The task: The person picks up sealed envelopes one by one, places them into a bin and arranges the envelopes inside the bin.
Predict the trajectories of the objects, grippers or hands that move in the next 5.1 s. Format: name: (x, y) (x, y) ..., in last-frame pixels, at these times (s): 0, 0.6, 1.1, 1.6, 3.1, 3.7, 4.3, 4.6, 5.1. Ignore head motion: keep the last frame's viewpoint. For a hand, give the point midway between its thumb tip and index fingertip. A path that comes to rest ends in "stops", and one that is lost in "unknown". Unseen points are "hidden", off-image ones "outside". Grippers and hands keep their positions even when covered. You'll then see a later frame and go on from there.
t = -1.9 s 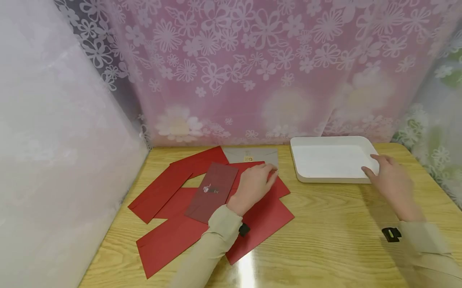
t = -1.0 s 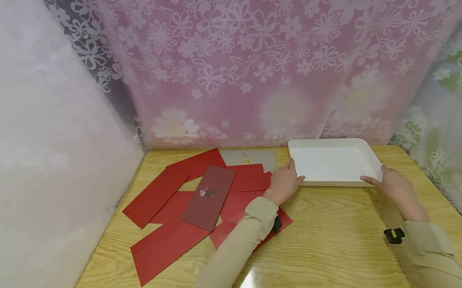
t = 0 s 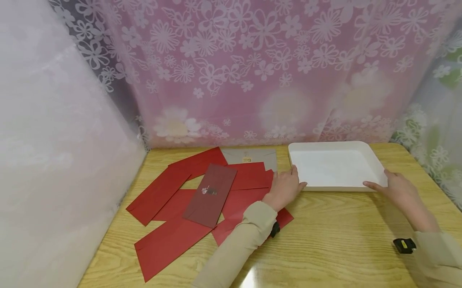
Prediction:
white plastic tray: (337, 166) (338, 173) (338, 178) (339, 184) (331, 192) stops
left hand: (305, 174) (303, 182) (303, 188) (302, 194) (294, 204) (294, 204) (294, 204) (287, 199) (242, 185)
right hand: (379, 174) (380, 183) (381, 189) (382, 195) (377, 205) (363, 206) (364, 216) stops

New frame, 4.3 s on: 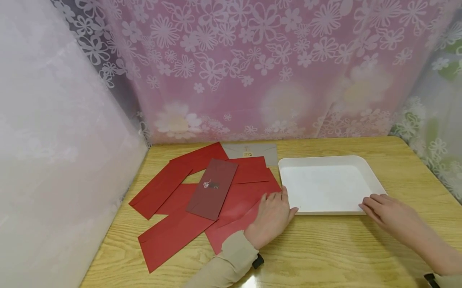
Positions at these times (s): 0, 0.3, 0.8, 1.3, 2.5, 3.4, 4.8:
maroon envelope with flower design: (212, 189) (212, 189) (212, 189) (213, 188) (217, 184) (260, 163) (329, 193)
left hand: (294, 197) (287, 192) (243, 179) (207, 196) (204, 187) (236, 158) (305, 178)

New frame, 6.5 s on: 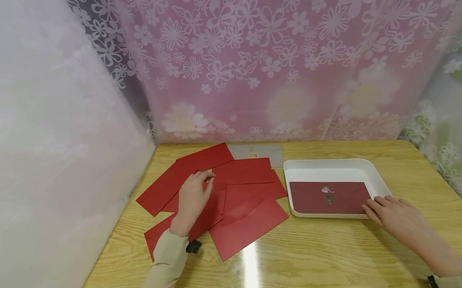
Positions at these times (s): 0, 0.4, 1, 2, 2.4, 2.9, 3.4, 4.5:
plain red envelope: (197, 223) (197, 223) (185, 228) (189, 218) (204, 208) (229, 194) (258, 181) (339, 173)
left hand: (220, 179) (191, 198) (185, 222) (187, 201) (201, 191) (227, 179) (254, 165) (326, 160)

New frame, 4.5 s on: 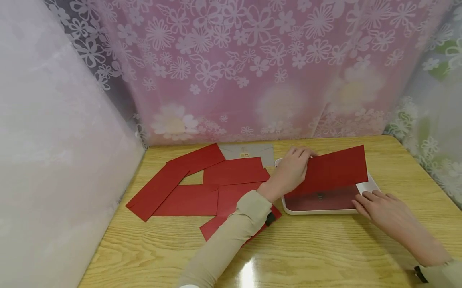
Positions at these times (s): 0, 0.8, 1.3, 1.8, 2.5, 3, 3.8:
plain red envelope: (328, 170) (322, 194) stops
left hand: (316, 158) (312, 177) (285, 173) (252, 170) (192, 174) (157, 181) (155, 196)

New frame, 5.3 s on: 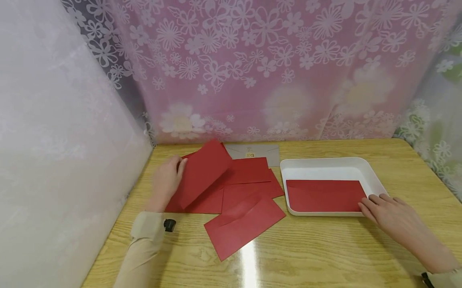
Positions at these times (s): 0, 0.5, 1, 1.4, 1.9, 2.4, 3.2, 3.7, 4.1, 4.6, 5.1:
plain red envelope: (199, 174) (223, 172) (259, 165) (289, 162) (316, 164) (326, 182) (327, 196) stops
plain red envelope: (200, 205) (200, 205) (200, 205) (200, 205) (200, 205) (200, 205) (200, 205) (200, 205) (200, 205) (200, 205) (192, 198)
left hand: (190, 164) (218, 159) (249, 153) (279, 148) (309, 151) (321, 171) (315, 166) (286, 163) (251, 163) (214, 167) (200, 184)

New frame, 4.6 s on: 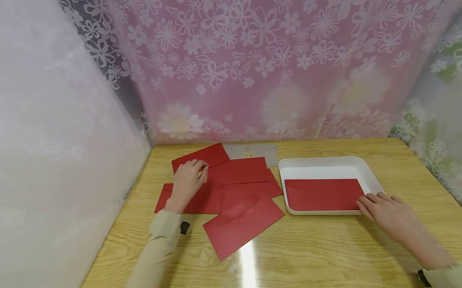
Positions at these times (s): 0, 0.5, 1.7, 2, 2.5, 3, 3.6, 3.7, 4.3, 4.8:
plain red envelope: (193, 199) (192, 197) (199, 196) (205, 190) (223, 181) (255, 174) (297, 165) (306, 162) (330, 168) (325, 186)
left hand: (213, 167) (199, 184) (204, 181) (208, 175) (227, 166) (256, 161) (298, 153) (306, 152) (332, 157) (330, 175)

